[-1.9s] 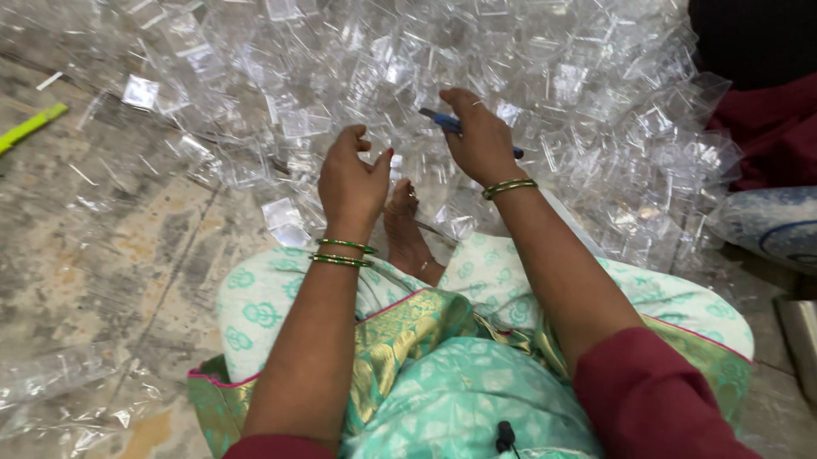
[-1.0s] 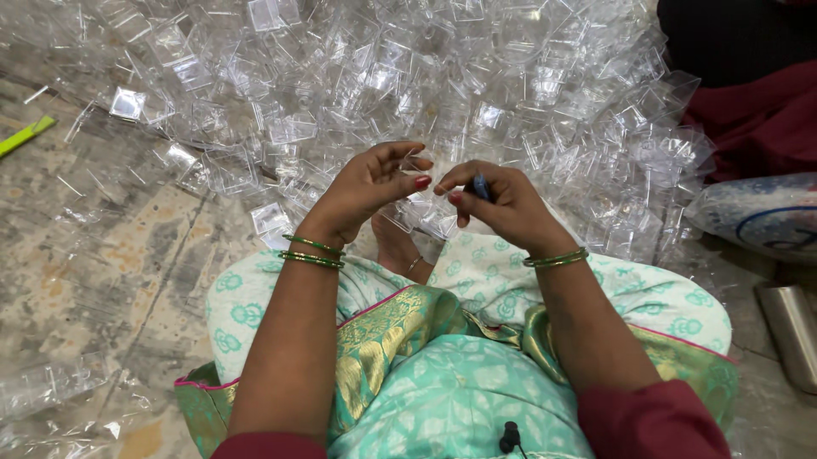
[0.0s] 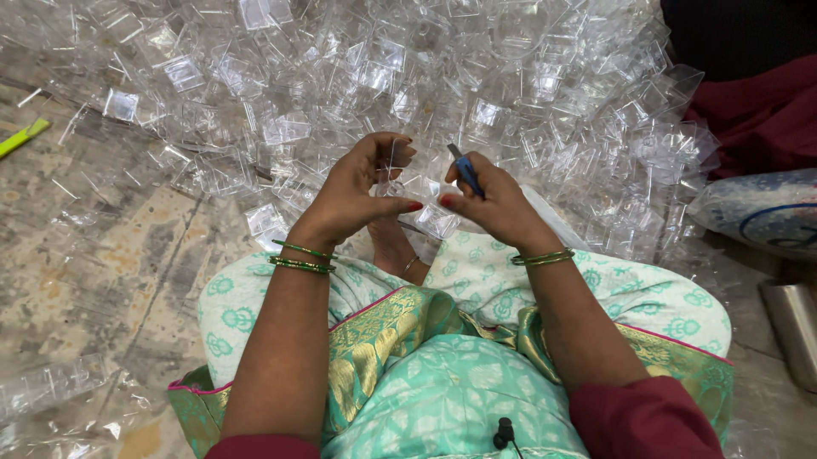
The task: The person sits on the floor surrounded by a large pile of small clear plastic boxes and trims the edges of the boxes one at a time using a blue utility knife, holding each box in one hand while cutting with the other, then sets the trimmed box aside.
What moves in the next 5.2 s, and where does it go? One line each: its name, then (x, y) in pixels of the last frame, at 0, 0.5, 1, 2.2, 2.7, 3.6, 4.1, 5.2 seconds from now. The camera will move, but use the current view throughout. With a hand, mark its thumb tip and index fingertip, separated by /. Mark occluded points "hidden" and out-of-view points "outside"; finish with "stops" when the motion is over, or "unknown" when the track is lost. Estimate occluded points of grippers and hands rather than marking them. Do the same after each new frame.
blue utility knife: (466, 171) (455, 189) (460, 184) (459, 186) (459, 187) (457, 181) (459, 180) (477, 173)
small clear plastic box: (419, 173) (415, 176) (417, 180) (414, 181) (414, 180) (416, 165) (416, 164) (438, 173)
left hand: (413, 206)/(406, 140) (415, 208)/(409, 146) (416, 211)/(412, 147) (416, 211)/(410, 148) (415, 213)/(410, 147) (426, 189)/(405, 133) (430, 182)/(404, 136) (436, 207)/(434, 146)
right hand: (440, 201)/(456, 184) (424, 215)/(465, 207) (427, 218)/(472, 203) (428, 217)/(470, 200) (427, 217)/(470, 205) (423, 196)/(460, 201) (427, 185)/(461, 203) (441, 176)/(446, 175)

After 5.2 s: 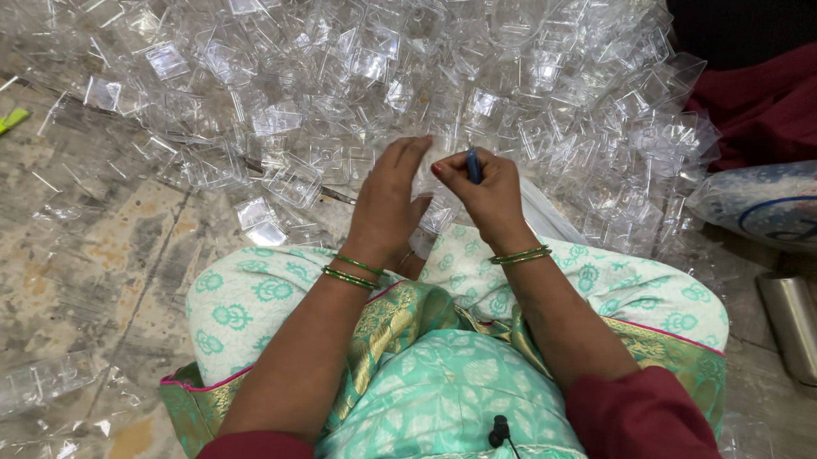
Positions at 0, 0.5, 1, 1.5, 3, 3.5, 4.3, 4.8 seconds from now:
blue utility knife: (474, 166) (474, 174) (467, 157) (459, 166) (459, 167) (454, 171) (472, 164) (459, 176)
small clear plastic box: (433, 166) (403, 163) (402, 163) (407, 156) (412, 153) (412, 153) (434, 154) (420, 159)
left hand: (431, 201)/(428, 137) (407, 192)/(386, 134) (412, 190)/(390, 130) (416, 195)/(399, 115) (420, 179)/(404, 117) (425, 170)/(403, 122) (421, 182)/(427, 130) (419, 190)/(409, 128)
right hand: (437, 168)/(442, 168) (444, 184)/(448, 176) (437, 187)/(455, 162) (425, 186)/(457, 180) (416, 188)/(462, 189) (417, 181)/(455, 194) (440, 162)/(448, 166) (424, 178)/(429, 176)

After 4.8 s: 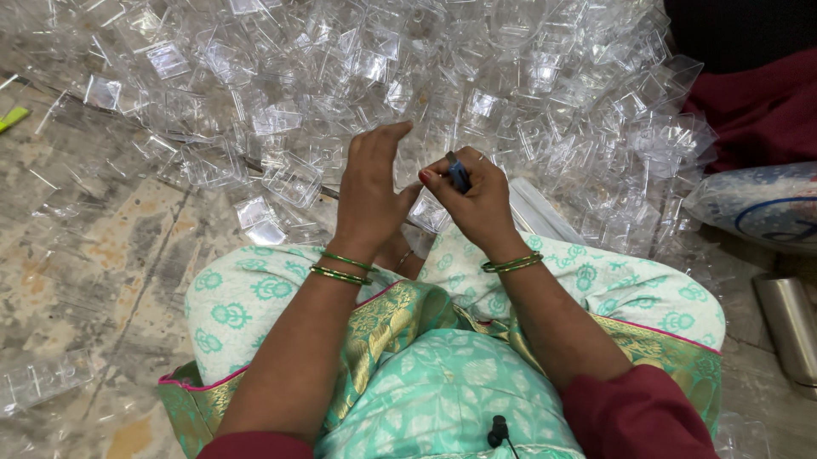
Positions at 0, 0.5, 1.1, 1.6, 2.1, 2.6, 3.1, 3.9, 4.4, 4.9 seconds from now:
blue utility knife: (458, 175) (439, 187) (427, 214) (439, 183) (477, 183) (493, 169) (465, 157) (443, 191) (449, 171) (447, 184)
small clear plastic box: (420, 158) (412, 204) (409, 200) (403, 186) (401, 173) (416, 178) (413, 162) (405, 170) (409, 181) (406, 179)
left hand: (418, 189)/(409, 127) (401, 227)/(417, 168) (387, 200)/(397, 171) (401, 215)/(402, 154) (400, 174)/(383, 123) (411, 212)/(415, 148) (409, 196)/(389, 131) (400, 204)/(395, 136) (399, 214)/(398, 146) (397, 212)/(397, 147)
right hand: (423, 177)/(429, 175) (412, 241)/(448, 199) (399, 232)/(434, 224) (410, 215)/(443, 201) (444, 200)/(436, 186) (453, 178)/(452, 170) (452, 167)/(448, 154) (415, 209)/(449, 203) (416, 219)/(460, 190) (416, 216)/(460, 203)

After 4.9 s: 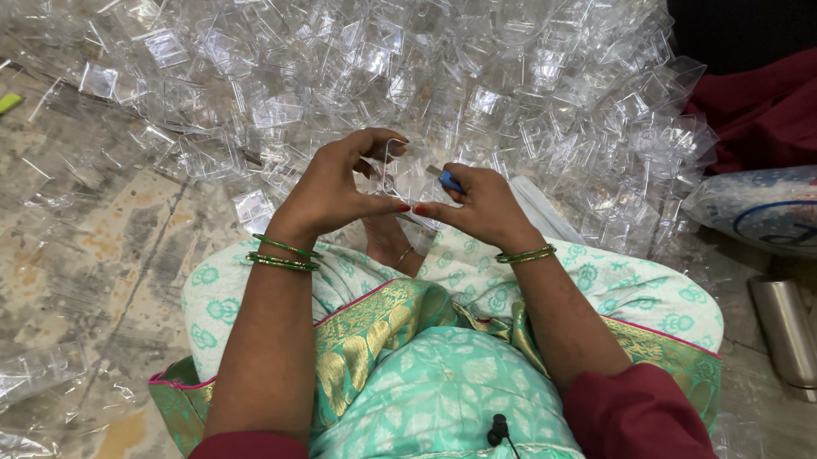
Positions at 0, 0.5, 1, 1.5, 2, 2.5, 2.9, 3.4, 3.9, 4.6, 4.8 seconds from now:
blue utility knife: (449, 181) (436, 191) (450, 184) (488, 170) (478, 173) (462, 186) (475, 176) (493, 160) (498, 148) (466, 163) (458, 171)
small clear plastic box: (408, 175) (399, 159) (404, 165) (415, 190) (414, 191) (413, 199) (419, 186) (421, 181) (422, 175) (416, 168) (414, 164)
left hand: (400, 208)/(400, 142) (399, 191)/(389, 128) (419, 199)/(399, 139) (412, 199)/(411, 156) (412, 194)/(414, 149) (418, 205)/(410, 160) (406, 198)/(415, 155) (408, 202)/(420, 156) (408, 203)/(421, 148) (413, 202)/(405, 134) (412, 197)/(400, 131)
right hand: (418, 212)/(463, 200) (413, 193)/(440, 208) (418, 200)/(417, 188) (448, 195)/(450, 183) (445, 201)/(444, 184) (434, 200)/(423, 182) (447, 191)/(440, 182) (459, 170)/(457, 151) (475, 150)/(468, 148) (425, 209)/(476, 185) (421, 199)/(469, 193)

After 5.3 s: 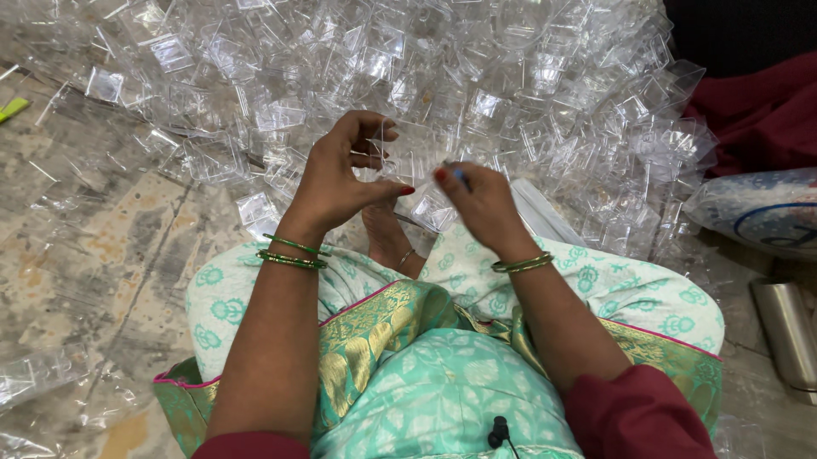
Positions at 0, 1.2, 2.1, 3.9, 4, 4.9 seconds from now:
blue utility knife: (457, 175) (481, 160) (468, 175) (553, 181) (553, 182) (557, 162)
small clear plastic box: (406, 156) (429, 191) (413, 174) (519, 154) (520, 153) (522, 173)
left hand: (406, 189)/(388, 125) (413, 210)/(429, 154) (416, 201)/(391, 153) unknown
right hand: (440, 173)/(454, 195) (459, 160)/(461, 167) (432, 181)/(439, 179) (516, 169)/(529, 173) (518, 169)/(532, 174) (521, 156)/(536, 162)

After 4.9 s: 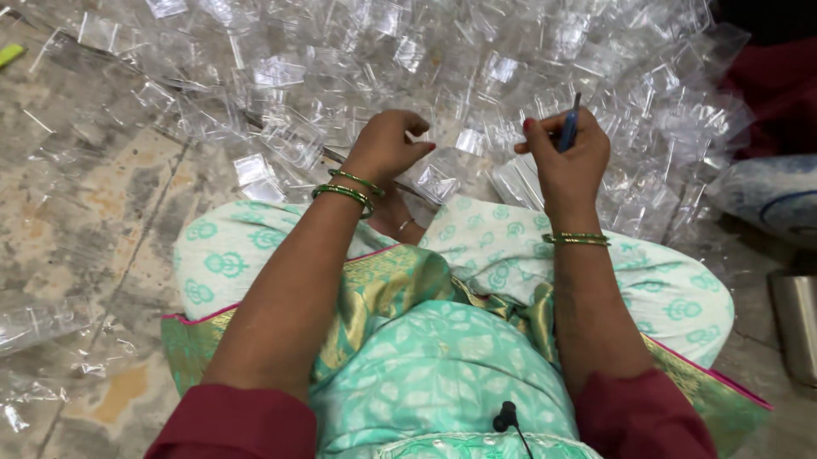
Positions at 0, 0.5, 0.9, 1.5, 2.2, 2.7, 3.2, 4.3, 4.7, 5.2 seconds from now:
blue utility knife: (568, 130) (578, 121) (572, 126) (485, 178) (497, 192) outside outside outside outside outside
small clear plastic box: (530, 140) (539, 135) (532, 142) (464, 163) (465, 179) outside outside (753, 449) stops
left hand: (440, 144)/(430, 124) (446, 142)/(446, 133) (444, 141)/(445, 130) (363, 84)/(359, 74) (435, 135)/(437, 132) (420, 126)/(423, 117) (404, 202)/(395, 188) (455, 245)/(439, 228) (446, 251)/(427, 251) (441, 260)/(420, 252)
right hand: (530, 122)/(546, 129) (538, 109)/(554, 120) (531, 114)/(547, 123) (455, 185)/(473, 185) (441, 217)/(496, 141) outside outside outside outside (816, 373)/outside

